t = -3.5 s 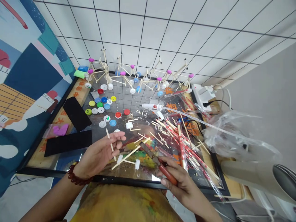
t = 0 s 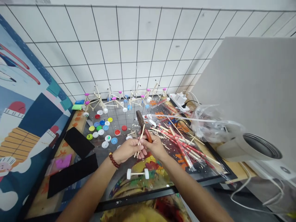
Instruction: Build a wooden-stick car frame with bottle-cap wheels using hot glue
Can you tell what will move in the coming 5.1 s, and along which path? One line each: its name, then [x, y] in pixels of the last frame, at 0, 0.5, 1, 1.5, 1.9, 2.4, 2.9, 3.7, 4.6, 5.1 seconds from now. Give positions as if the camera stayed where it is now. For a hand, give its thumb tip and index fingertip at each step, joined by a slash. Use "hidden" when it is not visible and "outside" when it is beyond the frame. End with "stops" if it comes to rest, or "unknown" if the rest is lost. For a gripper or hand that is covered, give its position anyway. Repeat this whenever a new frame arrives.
red-handled pliers: [144, 126] [144, 128] [143, 133] [140, 136] [139, 138] [139, 139] [139, 139] [138, 141] [140, 137] [139, 140]
short wooden stick: [138, 148] [138, 146] [130, 138] [124, 135] [121, 135] [123, 138] [123, 137] [119, 139] [116, 137] [116, 137]
longer wooden stick: [141, 137] [140, 140] [128, 134] [125, 133] [124, 134] [126, 136] [126, 135] [129, 139] [125, 138] [125, 136]
left hand: [147, 147]/[145, 152] [142, 146]/[142, 146] [135, 139]/[134, 137] [129, 137]/[128, 131] [127, 135]/[126, 134] [127, 136]/[128, 136] [129, 137]/[128, 136] [132, 140]/[129, 140] [129, 137]/[128, 135] [127, 135]/[128, 135]
right hand: [140, 141]/[140, 141] [139, 145]/[140, 141] [135, 152]/[137, 137] [140, 149]/[141, 149] [140, 151]/[140, 150] [140, 151]/[140, 150] [140, 151]/[141, 150] [139, 154]/[138, 152] [140, 150]/[141, 151] [141, 152]/[139, 150]

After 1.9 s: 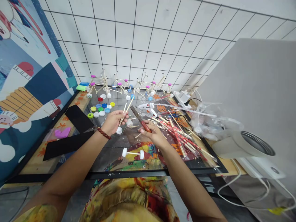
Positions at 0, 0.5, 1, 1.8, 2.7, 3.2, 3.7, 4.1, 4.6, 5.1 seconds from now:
red-handled pliers: [140, 119] [140, 120] [140, 120] [139, 121] [141, 118] [139, 120] [139, 121] [138, 122] [137, 124] [138, 124]
short wooden stick: [123, 113] [124, 117] [124, 116] [120, 115] [118, 113] stops
longer wooden stick: [126, 112] [128, 114] [128, 113] [130, 116] [127, 114] [127, 113] [125, 116] [124, 116] stops
left hand: [128, 114]/[128, 114] [129, 116]/[129, 116] [130, 116]/[129, 116] [133, 118]/[130, 118] [131, 114]/[130, 114] stops

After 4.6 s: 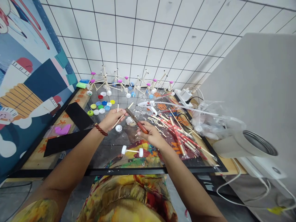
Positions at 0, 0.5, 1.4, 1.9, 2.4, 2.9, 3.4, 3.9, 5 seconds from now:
red-handled pliers: [137, 122] [138, 122] [139, 122] [142, 123] [143, 121] [154, 128] [145, 122] [156, 136] [163, 144]
short wooden stick: [117, 110] [118, 111] hidden hidden [119, 111] [117, 112] [121, 113] [115, 111] [111, 111]
longer wooden stick: [122, 116] [123, 116] [130, 113] [132, 113] [124, 116] [125, 120] [127, 118] [122, 120] [121, 115]
left hand: [129, 111]/[127, 116] [129, 111]/[127, 117] [127, 117]/[127, 122] [133, 114]/[129, 123] [129, 111]/[126, 118] [130, 113]/[131, 115] [132, 114]/[130, 121] [129, 111]/[129, 113] [126, 108]/[125, 108]
right hand: [137, 133]/[137, 133] [139, 132]/[138, 130] [145, 131]/[143, 128] [147, 132]/[146, 124] [149, 128]/[149, 120] [158, 136]/[156, 127] [145, 134]/[144, 122] [156, 141]/[158, 132] [195, 154]/[190, 158]

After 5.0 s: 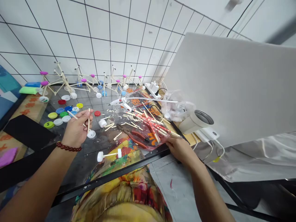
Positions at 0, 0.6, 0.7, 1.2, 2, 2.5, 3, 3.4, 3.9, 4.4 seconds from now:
red-handled scissors: hidden [160, 124] [162, 125] [143, 125] [118, 122] [108, 127] [117, 124] [116, 127] [115, 128] [120, 123]
short wooden stick: [76, 118] [76, 118] [78, 118] [91, 121] [107, 144] stops
longer wooden stick: [89, 121] [89, 122] [89, 122] [102, 127] [106, 131] [101, 123] [101, 118] [103, 119] [103, 120] [100, 124]
left hand: [93, 112]/[93, 111] [93, 112]/[94, 112] [93, 112]/[94, 112] [105, 119]/[105, 122] [106, 121]/[107, 123] [101, 118]/[102, 119] [103, 117]/[104, 120] [103, 120]/[106, 119] [104, 120]/[107, 123] [102, 115]/[104, 116]
right hand: [166, 139]/[163, 143] [164, 127]/[164, 130] [168, 120]/[171, 126] [158, 116]/[156, 124] [128, 124]/[126, 127] [104, 133]/[107, 129] [113, 131]/[116, 120] [113, 135]/[115, 122] [113, 131]/[114, 124] [117, 124]/[120, 119]

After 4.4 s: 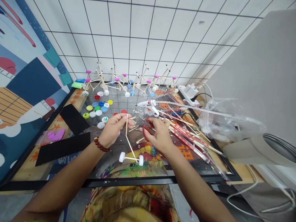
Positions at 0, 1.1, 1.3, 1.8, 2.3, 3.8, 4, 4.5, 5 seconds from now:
red-handled scissors: [146, 128] [141, 132] [140, 132] [141, 133] [144, 130] [142, 133] [142, 133] [146, 127] [146, 126]
longer wooden stick: [127, 125] [130, 122] [131, 125] [133, 127] [134, 125] [133, 127] [133, 127] [130, 124] [129, 128]
left hand: [130, 117]/[131, 118] [131, 123]/[133, 128] [131, 124]/[134, 127] [132, 127]/[134, 133] [135, 125]/[136, 130] [135, 128]/[137, 132] [136, 128]/[137, 133] [133, 121]/[135, 122] [130, 119]/[129, 115]
right hand: [143, 128]/[146, 122] [139, 134]/[139, 130] [137, 133]/[140, 128] [140, 135]/[140, 131] [142, 132]/[144, 131] [141, 136]/[142, 134] [143, 135]/[145, 136] [144, 127]/[148, 127] [143, 127]/[147, 127]

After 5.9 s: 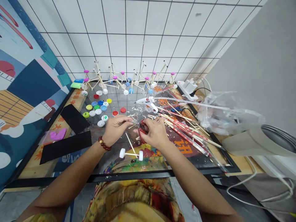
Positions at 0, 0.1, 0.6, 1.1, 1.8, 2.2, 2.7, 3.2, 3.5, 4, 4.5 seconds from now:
red-handled scissors: [141, 128] [141, 128] [140, 129] [141, 129] [145, 126] [141, 128] [141, 130] [141, 129] [148, 125] [153, 122] [150, 127]
longer wooden stick: [131, 121] [131, 122] [130, 122] [131, 123] [132, 125] [131, 123] [132, 124] [132, 125] [131, 123] [135, 117] [134, 120]
left hand: [131, 122]/[134, 122] [132, 122]/[134, 122] [132, 123]/[133, 123] [132, 123]/[135, 124] [133, 122]/[135, 123] [130, 122]/[135, 124] [130, 122]/[135, 126] [134, 121]/[134, 124] [130, 116]/[129, 113] [129, 115]/[129, 116] [127, 113]/[129, 118]
right hand: [137, 128]/[142, 126] [137, 129]/[142, 127] [135, 130]/[142, 129] [136, 131]/[143, 129] [141, 125]/[145, 126] [137, 130]/[142, 129] [138, 132]/[142, 131] [140, 129]/[143, 130] [140, 122]/[146, 126] [143, 120]/[149, 120] [140, 127]/[146, 126]

